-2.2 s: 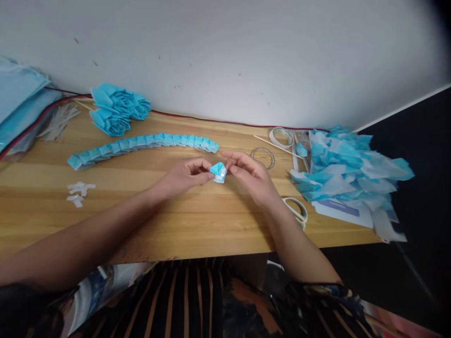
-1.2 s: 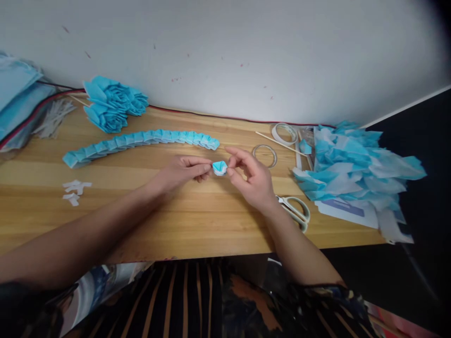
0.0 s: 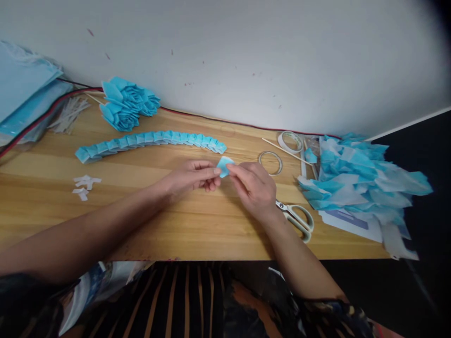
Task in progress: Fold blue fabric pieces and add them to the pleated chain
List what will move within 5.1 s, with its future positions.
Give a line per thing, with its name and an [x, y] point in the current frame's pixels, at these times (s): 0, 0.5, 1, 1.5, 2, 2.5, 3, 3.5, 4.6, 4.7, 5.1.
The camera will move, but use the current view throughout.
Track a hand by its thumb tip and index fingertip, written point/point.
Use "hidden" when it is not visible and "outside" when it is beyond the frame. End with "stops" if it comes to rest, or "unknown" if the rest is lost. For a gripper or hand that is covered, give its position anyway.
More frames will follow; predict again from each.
folded blue fabric petal: [225, 166] [223, 169] [226, 177] [230, 169] [220, 175] [222, 173] [223, 177] [222, 177] [219, 164] [219, 163] [223, 160]
left hand: [227, 173]/[219, 178] [222, 178]/[214, 182] [221, 185]/[211, 189] [222, 169]/[218, 178] [221, 166]/[215, 170] [220, 167]/[214, 171] [219, 171]/[215, 176] [221, 172]/[217, 178] [217, 163]/[212, 168] [217, 164]/[214, 168] [217, 168]/[217, 169]
right hand: [233, 177]/[221, 169] [237, 166]/[235, 152] [229, 176]/[225, 160] [237, 169]/[235, 159] [230, 178]/[221, 184] [240, 171]/[231, 165] [230, 174]/[230, 172] [229, 176]/[230, 177] [224, 168]/[224, 176] [224, 166]/[223, 172] [222, 169]/[219, 172]

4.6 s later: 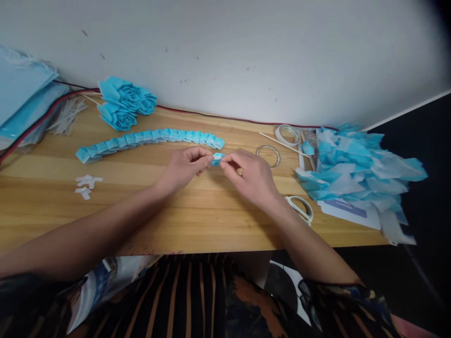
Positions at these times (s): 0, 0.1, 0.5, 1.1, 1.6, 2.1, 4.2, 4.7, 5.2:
folded blue fabric petal: [218, 159] [218, 157] [221, 155] [218, 156] [217, 159] [217, 159] [244, 188] [245, 190] [225, 161]
small white tape backing strip: hidden hidden hidden hidden hidden hidden [99, 179] [105, 189] [105, 189]
left hand: [215, 157]/[211, 162] [215, 158]/[212, 162] [215, 162]/[215, 163] [215, 161]/[214, 166] [214, 162]/[214, 166] [214, 163]/[215, 167] [234, 178]/[230, 184] [233, 181]/[230, 187] [215, 156]/[213, 160]
right hand: [222, 162]/[223, 170] [222, 160]/[221, 166] [221, 163]/[218, 167] [221, 166]/[219, 171] [222, 166]/[220, 173] [222, 165]/[220, 173] [105, 176]/[94, 181] [124, 174]/[105, 165] unknown

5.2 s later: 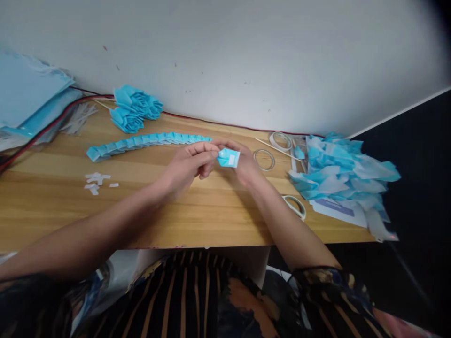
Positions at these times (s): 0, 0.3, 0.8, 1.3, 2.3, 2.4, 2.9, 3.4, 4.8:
folded blue fabric petal: [228, 159] [222, 158] [228, 157] [221, 159] [220, 163] [220, 163] [220, 164] [224, 165] [224, 158]
small white tape backing strip: [232, 160] [225, 159] [231, 160] [224, 162] hidden hidden hidden [227, 167] hidden
left hand: [220, 154]/[217, 158] [215, 155]/[211, 159] [221, 159]/[217, 159] [219, 164]/[213, 170] [221, 168]/[214, 174] [221, 168]/[214, 174] [222, 169]/[215, 174] [221, 171]/[213, 175] [220, 168]/[222, 169]

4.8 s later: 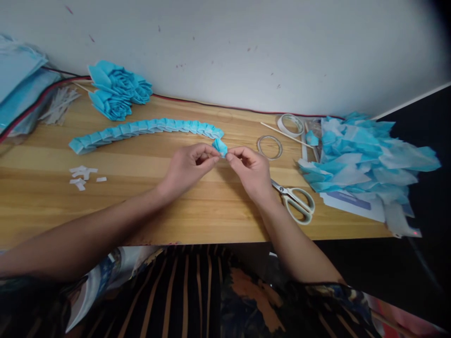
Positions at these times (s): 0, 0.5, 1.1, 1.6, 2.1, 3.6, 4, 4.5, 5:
right hand: [228, 156]/[224, 158] [224, 159]/[221, 162] [223, 159]/[221, 163] [223, 159]/[221, 162] [227, 156]/[225, 159] [222, 160]/[218, 161] stops

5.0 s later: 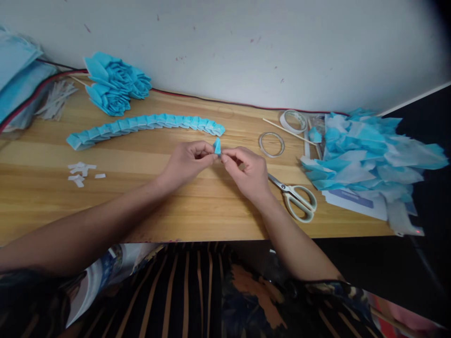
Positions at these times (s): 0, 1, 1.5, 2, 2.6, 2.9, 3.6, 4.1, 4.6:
folded blue fabric petal: [218, 147] [218, 142] [215, 140] [218, 143] [222, 147] [234, 141] [234, 128] [228, 129] [227, 130]
small white tape backing strip: hidden [227, 134] [73, 169] hidden hidden hidden hidden hidden hidden
left hand: [218, 156]/[213, 162] [216, 149]/[209, 158] [212, 147]/[202, 153] unknown
right hand: [224, 157]/[217, 159] [231, 133]/[224, 140] [79, 158]/[90, 167] [155, 109]/[138, 108] [234, 146]/[229, 149] [246, 142]/[244, 147] [241, 131]/[244, 135] [234, 132]/[235, 136] [233, 132]/[233, 135]

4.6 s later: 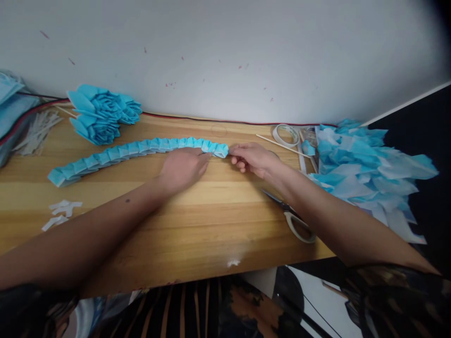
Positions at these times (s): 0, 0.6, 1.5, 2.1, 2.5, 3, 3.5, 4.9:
folded blue fabric petal: [221, 150] [222, 151] [235, 146] [228, 149] [227, 150] [224, 150] [231, 147] [223, 151]
right hand: [227, 152]/[228, 155] [226, 152]/[227, 156] [247, 144]/[245, 150] [236, 150]/[238, 153] [236, 150]/[236, 154] [231, 151]/[231, 156] [236, 150]/[238, 152] [228, 151]/[229, 156]

